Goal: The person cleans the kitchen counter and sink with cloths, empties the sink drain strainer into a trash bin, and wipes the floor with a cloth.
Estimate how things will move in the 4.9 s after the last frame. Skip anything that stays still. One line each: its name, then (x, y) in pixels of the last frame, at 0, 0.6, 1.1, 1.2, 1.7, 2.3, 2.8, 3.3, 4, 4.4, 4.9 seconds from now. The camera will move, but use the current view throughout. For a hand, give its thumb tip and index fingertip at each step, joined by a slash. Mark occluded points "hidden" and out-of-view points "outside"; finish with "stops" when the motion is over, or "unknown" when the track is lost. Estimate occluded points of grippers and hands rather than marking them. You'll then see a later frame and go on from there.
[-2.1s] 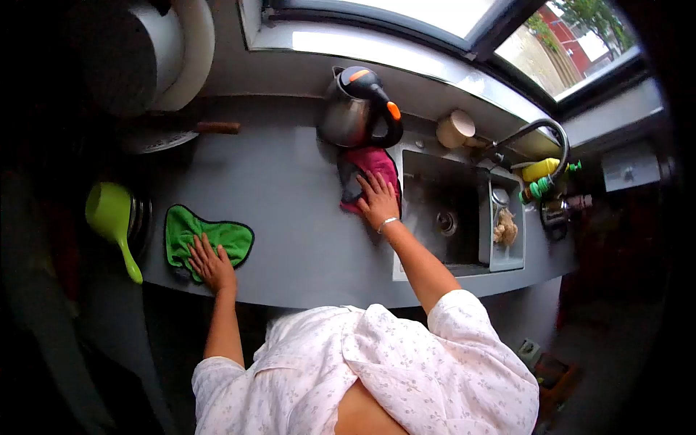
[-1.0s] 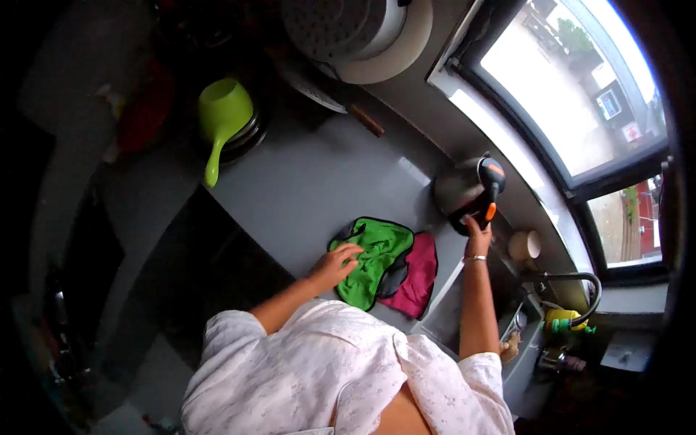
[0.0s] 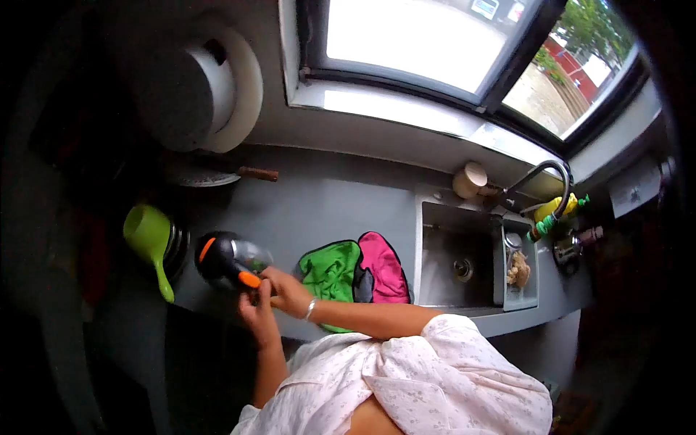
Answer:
green cloth: (329, 276) (329, 276) (329, 276) (329, 279) (291, 251) (292, 250) (292, 250) (291, 227) (317, 295) (300, 205) (333, 236)
pink and grey cloth: (381, 271) (381, 271) (379, 272) (379, 269) (395, 205) (327, 207) (409, 208) (366, 227) (380, 305) (392, 237) (393, 237)
left hand: (262, 281)/(257, 279) (232, 286)/(227, 279) (349, 301)/(342, 284) (358, 299)/(351, 277) (321, 261)/(309, 240) (320, 262)/(311, 240) (320, 262)/(310, 240) (325, 235)/(319, 213) (343, 330)/(345, 313) (332, 203)/(326, 186) (364, 257)/(361, 240)
right hand: (262, 297)/(259, 278) (284, 289)/(280, 267) (372, 281)/(374, 262) (374, 273)/(376, 254) (387, 205)/(395, 189) (320, 204)/(317, 188) (403, 207)/(413, 193) (358, 233)/(358, 213) (363, 323)/(360, 302) (375, 238)/(381, 222) (376, 247)/(381, 226)

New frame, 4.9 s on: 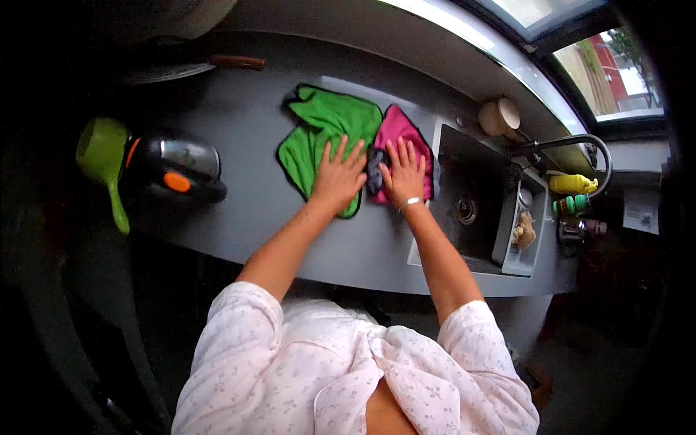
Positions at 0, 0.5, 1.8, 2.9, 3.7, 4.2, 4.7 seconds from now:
steel kettle with black and orange handle: (177, 166) (177, 166) (177, 166) (159, 160) (165, 164) stops
green cloth: (327, 145) (289, 225) (316, 153) (288, 201) (285, 201) (273, 215) (246, 163)
pink and grey cloth: (400, 158) (372, 253) (389, 169) (367, 216) (376, 188) (386, 257) (411, 139)
left hand: (364, 177)/(363, 155) (327, 260)/(323, 235) (351, 184)/(352, 160) (192, 175)/(196, 187) (327, 210)/(320, 185) (307, 252)/(309, 228) (282, 161)/(277, 137)
right hand: (380, 167)/(390, 142) (352, 274)/(355, 249) (378, 176)/(387, 153) (357, 225)/(363, 199) (361, 199)/(370, 174) (372, 273)/(374, 248) (397, 138)/(411, 118)

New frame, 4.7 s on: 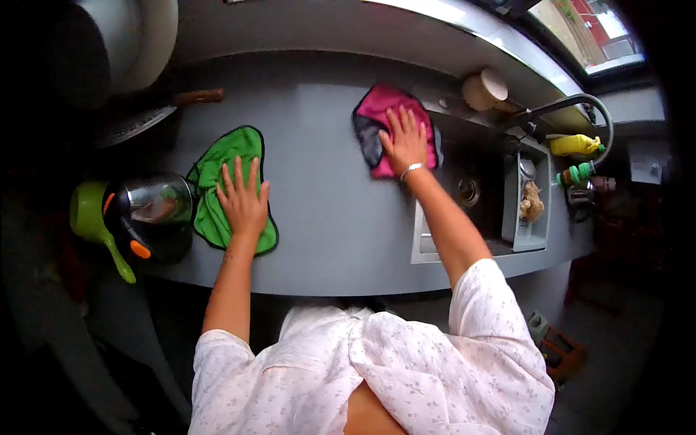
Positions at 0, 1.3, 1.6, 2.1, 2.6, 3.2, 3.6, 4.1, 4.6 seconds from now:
green cloth: (232, 190) (369, 236) (383, 246) (313, 240) (260, 216) (309, 205) (303, 179) stops
pink and grey cloth: (395, 132) (438, 268) (445, 268) (376, 267) (341, 240) (385, 260) (385, 185) (405, 164) (412, 146)
left hand: (265, 183)/(255, 160) (414, 271)/(422, 249) (416, 289)/(428, 267) (344, 291)/(344, 265) (298, 239)/(295, 214) (347, 248)/(359, 222) (390, 205)/(397, 178) (412, 170)/(412, 141) (422, 155)/(422, 129)
right hand: (380, 134)/(391, 110) (421, 285)/(430, 263) (423, 291)/(435, 271) (366, 288)/(356, 267) (333, 261)/(326, 236) (364, 270)/(380, 246) (371, 197)/(378, 169) (446, 198)/(446, 186) (428, 147)/(439, 138)

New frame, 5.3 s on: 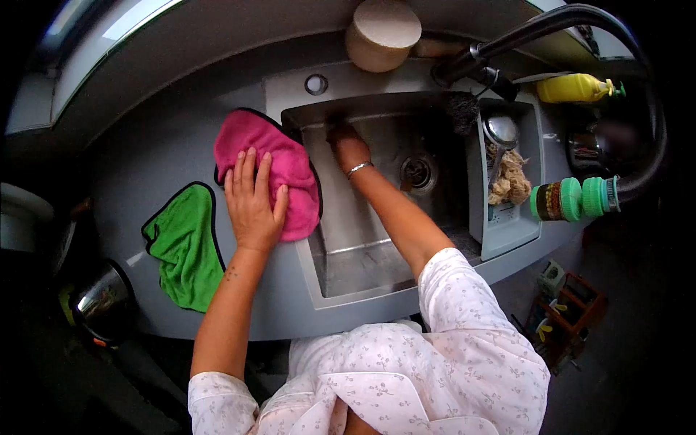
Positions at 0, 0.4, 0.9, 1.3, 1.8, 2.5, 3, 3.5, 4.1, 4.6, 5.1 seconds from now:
metal sink drain strainer: (416, 172) (416, 172) (416, 172) (416, 172) (416, 172) (418, 173) (416, 230) (402, 265) (366, 246) (357, 241) (354, 233)
right hand: (333, 140)/(331, 132) (332, 150)/(333, 144) (412, 184)/(412, 179) (418, 178)/(418, 177) (423, 173)/(427, 167) (425, 178)/(425, 174) (422, 236)/(421, 230) (408, 272)/(408, 266) (376, 254)/(373, 244) (435, 162)/(440, 156) (412, 143)/(414, 139)

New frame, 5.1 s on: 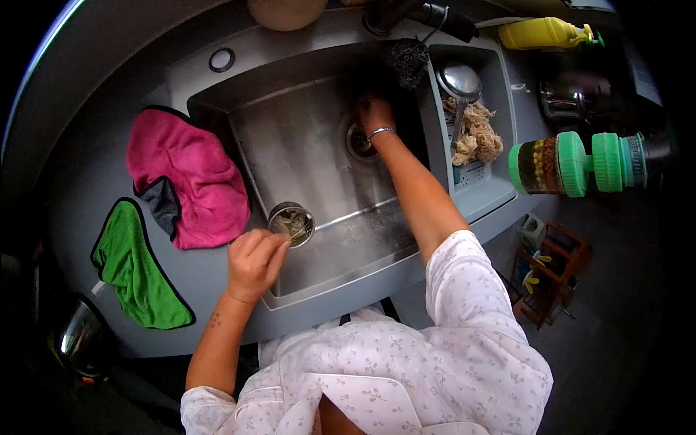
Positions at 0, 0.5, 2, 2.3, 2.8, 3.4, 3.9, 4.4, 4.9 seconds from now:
metal sink drain strainer: (290, 224) (291, 224) (404, 364) (475, 344) (538, 331) (564, 284) (578, 248) (589, 228) (589, 194)
small brown food scrap: hidden hidden (447, 334) (493, 333) (549, 335) (578, 290) (583, 257) (595, 235) (594, 193)
left hand: (286, 244)/(283, 241) (285, 243)/(282, 240) (390, 373)/(395, 376) (468, 348)/(476, 349) (539, 330)/(542, 330) (566, 281)/(567, 280) (580, 244)/(582, 244) (589, 224)/(591, 226) (589, 194)/(590, 193)
right hand: (357, 106)/(360, 101) (350, 113)/(353, 109) (438, 338)/(452, 325) (491, 339)/(498, 326) (546, 340)/(549, 336) (576, 294)/(578, 292) (582, 259)/(582, 258) (595, 237)/(595, 235) (595, 194)/(593, 193)

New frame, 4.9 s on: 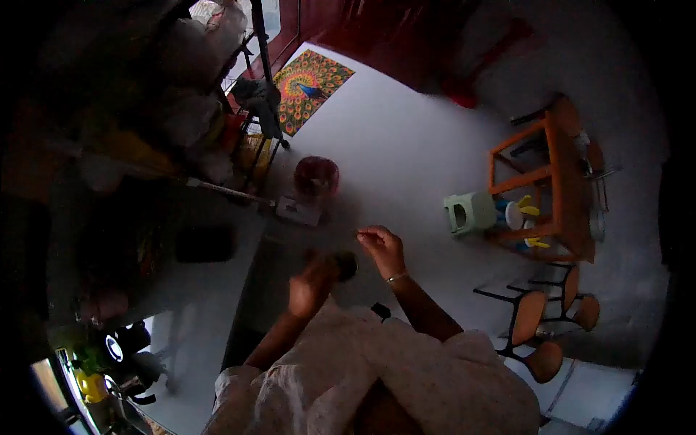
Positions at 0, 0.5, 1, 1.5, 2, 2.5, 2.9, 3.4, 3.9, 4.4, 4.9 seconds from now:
metal sink drain strainer: (341, 265) (331, 200) (329, 181) (324, 172) (329, 161) (321, 165) (321, 175) (320, 159) (328, 161) (336, 158) (355, 210)
small brown food scrap: (358, 236) (335, 167) (318, 170) hidden hidden hidden hidden hidden hidden hidden hidden
left hand: (332, 277)/(332, 270) (325, 212)/(325, 204) (328, 189)/(326, 188) (320, 179)/(319, 178) (325, 223)/(318, 217) (337, 275)/(332, 271) (333, 268)/(328, 268) (341, 279)/(336, 278) (336, 224)/(316, 214) (351, 162)/(314, 143) (373, 213)/(336, 199)
right hand: (360, 236)/(361, 233) (335, 166)/(338, 165) (322, 168)/(323, 166) (330, 165)/(319, 171) (342, 167)/(322, 150) (323, 170)/(322, 159) (327, 180)/(321, 171) (320, 170)/(315, 162) (335, 149)/(322, 160) (350, 145)/(334, 156) (352, 196)/(347, 195)

